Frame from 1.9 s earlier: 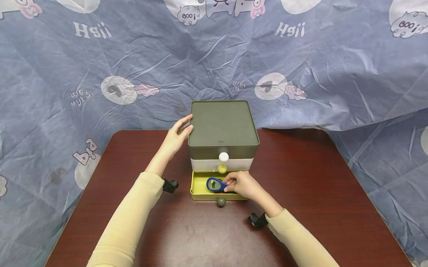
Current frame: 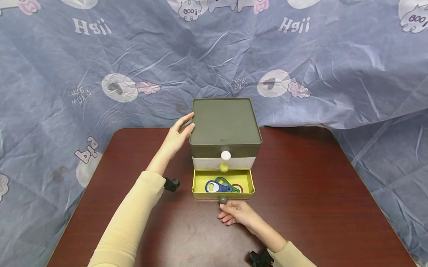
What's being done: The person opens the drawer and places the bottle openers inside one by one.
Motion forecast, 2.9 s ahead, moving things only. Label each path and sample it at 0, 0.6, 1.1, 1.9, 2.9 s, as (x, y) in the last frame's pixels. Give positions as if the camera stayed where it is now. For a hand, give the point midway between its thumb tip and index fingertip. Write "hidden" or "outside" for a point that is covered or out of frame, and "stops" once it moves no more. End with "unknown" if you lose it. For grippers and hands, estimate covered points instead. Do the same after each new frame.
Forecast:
yellow drawer with dark green knob: (223, 185) (223, 184) (223, 178) (223, 174) (223, 174)
right hand: (224, 209) (225, 204) (225, 191) (225, 182) (249, 175)

